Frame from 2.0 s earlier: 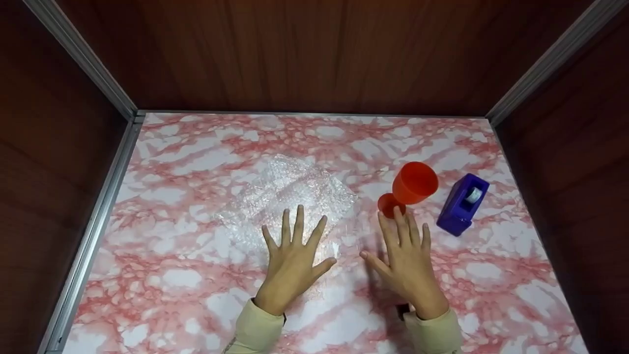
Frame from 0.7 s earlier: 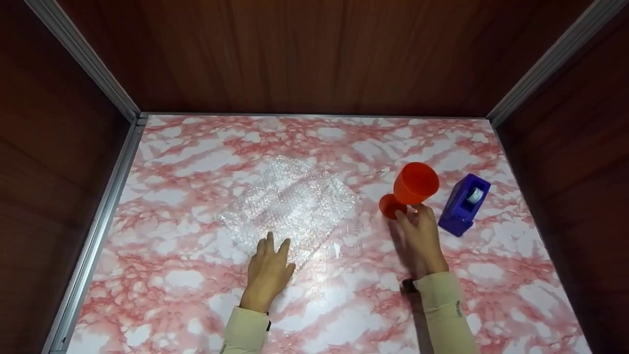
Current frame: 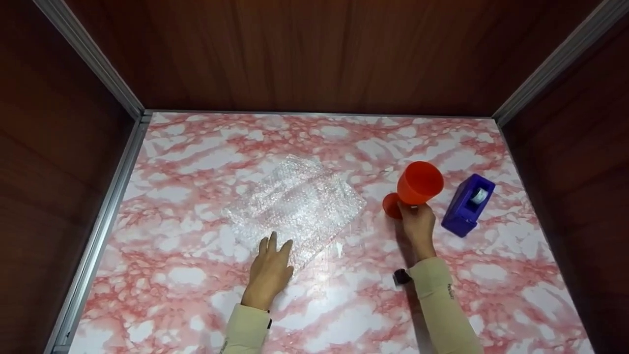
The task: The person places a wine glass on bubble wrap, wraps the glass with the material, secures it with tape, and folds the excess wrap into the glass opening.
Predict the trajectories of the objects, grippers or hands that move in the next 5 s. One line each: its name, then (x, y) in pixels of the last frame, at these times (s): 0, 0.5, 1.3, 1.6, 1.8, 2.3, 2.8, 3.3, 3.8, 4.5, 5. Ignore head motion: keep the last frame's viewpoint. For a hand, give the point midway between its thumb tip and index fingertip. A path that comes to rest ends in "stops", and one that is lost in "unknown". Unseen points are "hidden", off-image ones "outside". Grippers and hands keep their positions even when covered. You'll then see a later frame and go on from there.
red plastic wine glass: (414, 190) (426, 194) (423, 204) (420, 207) (417, 208) (390, 212) (328, 227) (314, 236) stops
clear bubble wrap sheet: (295, 209) (310, 214) (338, 224) (351, 230) (355, 233) (359, 235) stops
left hand: (296, 252) (298, 249) (316, 253) (328, 257) (332, 259) (320, 252) (299, 249) (298, 245) (306, 217) (309, 208) (314, 210)
right hand: (407, 200) (416, 207) (412, 222) (409, 224) (407, 225) (380, 233) (329, 250) (319, 258) (317, 258) (317, 257) (328, 230)

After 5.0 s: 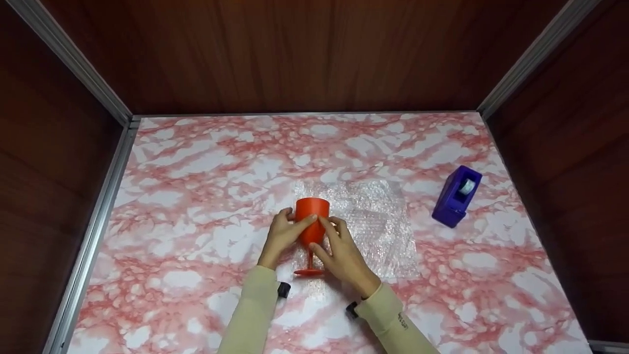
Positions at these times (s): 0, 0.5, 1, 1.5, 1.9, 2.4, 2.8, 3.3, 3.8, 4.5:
red plastic wine glass: (312, 231) (313, 230) (310, 230) (313, 230) (317, 230) stops
clear bubble wrap sheet: (354, 229) (354, 228) (346, 229) (348, 228) (349, 228) (351, 227) (347, 228) (347, 227) (344, 226) (338, 223)
left hand: (307, 208) (315, 208) (314, 207) (306, 202) (307, 207) (319, 206) (321, 206) (329, 207) (322, 206) (324, 208)
right hand: (321, 226) (327, 227) (327, 228) (330, 225) (334, 224) (338, 222) (337, 223) (333, 221) (336, 221) (339, 222)

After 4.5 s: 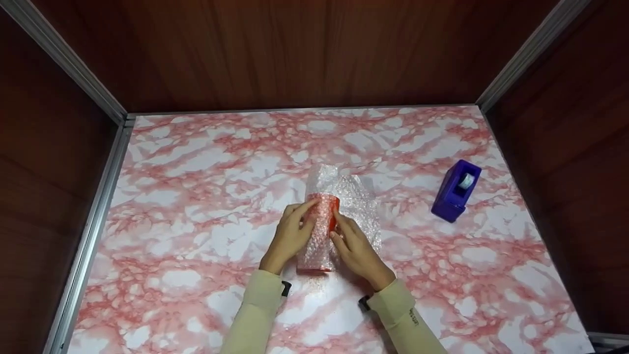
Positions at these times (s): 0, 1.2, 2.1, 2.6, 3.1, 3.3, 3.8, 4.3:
right hand: (338, 218) (342, 216) (345, 213) (346, 213) (347, 212) stops

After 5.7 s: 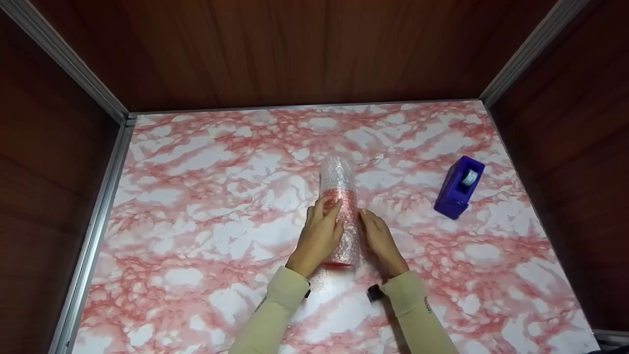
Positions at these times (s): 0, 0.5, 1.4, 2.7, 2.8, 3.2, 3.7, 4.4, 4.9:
left hand: (347, 206) (348, 206) (334, 214) (337, 208) (341, 209) stops
right hand: (360, 206) (367, 203) (366, 207) (342, 219) (345, 219) (347, 219) (371, 209) (470, 195) (469, 194)

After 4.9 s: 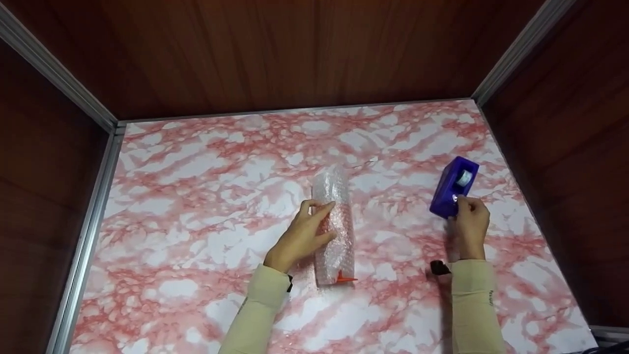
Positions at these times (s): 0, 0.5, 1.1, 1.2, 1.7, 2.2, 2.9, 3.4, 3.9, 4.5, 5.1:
strip of clear tape: (457, 197) (456, 202) (449, 212) (449, 212) (448, 212) (448, 211) (450, 211) (450, 212) (441, 212) (412, 215) (356, 213)
right hand: (464, 195) (465, 199) (457, 212) (457, 213) (450, 211) (451, 210) (449, 212) (449, 213) (442, 216) (414, 217) (365, 217)

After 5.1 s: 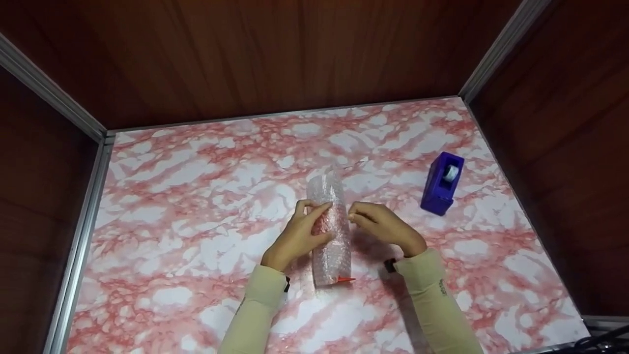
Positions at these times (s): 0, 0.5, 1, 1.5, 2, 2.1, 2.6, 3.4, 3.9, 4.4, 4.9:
red plastic wine glass: (330, 235) (331, 236) (331, 236) (330, 236) (330, 235) (329, 236) (328, 237) (329, 218) (332, 208) stops
clear bubble wrap sheet: (329, 227) (329, 228) (330, 228) (329, 228) (328, 227) (328, 228) (327, 228) (329, 204) (333, 202) stops
strip of clear tape: (347, 213) (328, 215) (325, 218) (323, 223) (322, 221) (322, 221) (323, 221) (326, 214) hidden hidden hidden
left hand: (338, 215) (339, 215) (339, 216) (337, 216) (331, 225) (330, 223) (322, 219) (321, 196) (323, 204) (322, 209) (324, 210)
right hand: (356, 217) (336, 218) (334, 219) (339, 217) (340, 216) (341, 216) (338, 210) (338, 195) (340, 202) (339, 208) (355, 207)

